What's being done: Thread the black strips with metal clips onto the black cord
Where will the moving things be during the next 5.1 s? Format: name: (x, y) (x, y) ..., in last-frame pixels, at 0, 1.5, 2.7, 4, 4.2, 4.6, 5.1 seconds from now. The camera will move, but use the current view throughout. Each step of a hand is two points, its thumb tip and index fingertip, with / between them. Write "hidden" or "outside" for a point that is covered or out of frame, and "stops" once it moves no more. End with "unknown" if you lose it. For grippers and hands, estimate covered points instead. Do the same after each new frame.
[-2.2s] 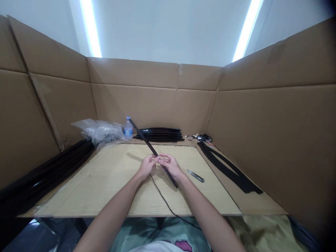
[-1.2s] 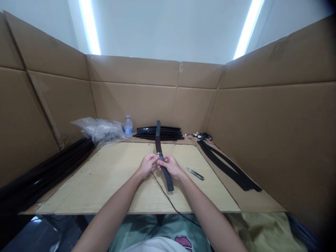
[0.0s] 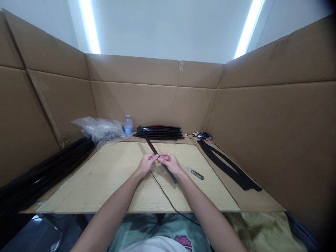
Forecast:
right hand: (159, 159)/(160, 156) (160, 157)/(160, 160) (162, 155)/(160, 160) (162, 155)/(161, 162) (162, 154)/(162, 163) (162, 153)/(162, 163) (163, 156)/(160, 160)

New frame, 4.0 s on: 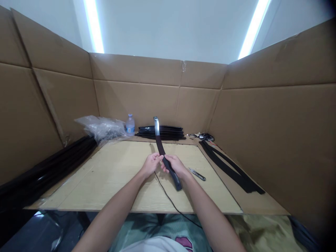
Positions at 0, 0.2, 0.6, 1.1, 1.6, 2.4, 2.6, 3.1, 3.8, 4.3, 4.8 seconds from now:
right hand: (164, 155)/(163, 162) (164, 154)/(164, 163) (164, 153)/(164, 163) (164, 156)/(162, 160) (161, 159)/(163, 159) (166, 152)/(165, 158) (166, 152)/(166, 159) (164, 155)/(165, 158) (160, 162)/(163, 159) (164, 157)/(166, 157) (159, 164)/(160, 159)

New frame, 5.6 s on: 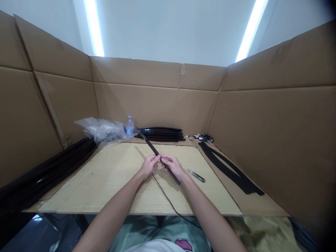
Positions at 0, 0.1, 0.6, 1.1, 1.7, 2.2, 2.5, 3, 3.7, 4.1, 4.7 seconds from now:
right hand: (162, 160)/(160, 158) (161, 161)/(160, 157) (160, 164)/(163, 159) (162, 160)/(161, 155) (163, 157)/(163, 159) (165, 154)/(165, 161) (165, 155)/(165, 160) (160, 163)/(161, 161) (164, 156)/(163, 165) (163, 159)/(161, 163) (164, 160)/(160, 159)

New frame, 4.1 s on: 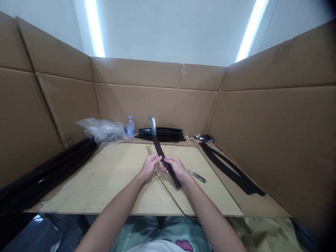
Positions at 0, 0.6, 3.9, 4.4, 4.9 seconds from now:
long curved black strip: (160, 153) (159, 152) (148, 149) stops
thin black cord: (173, 198) (173, 199) (179, 198) (196, 215) (203, 219)

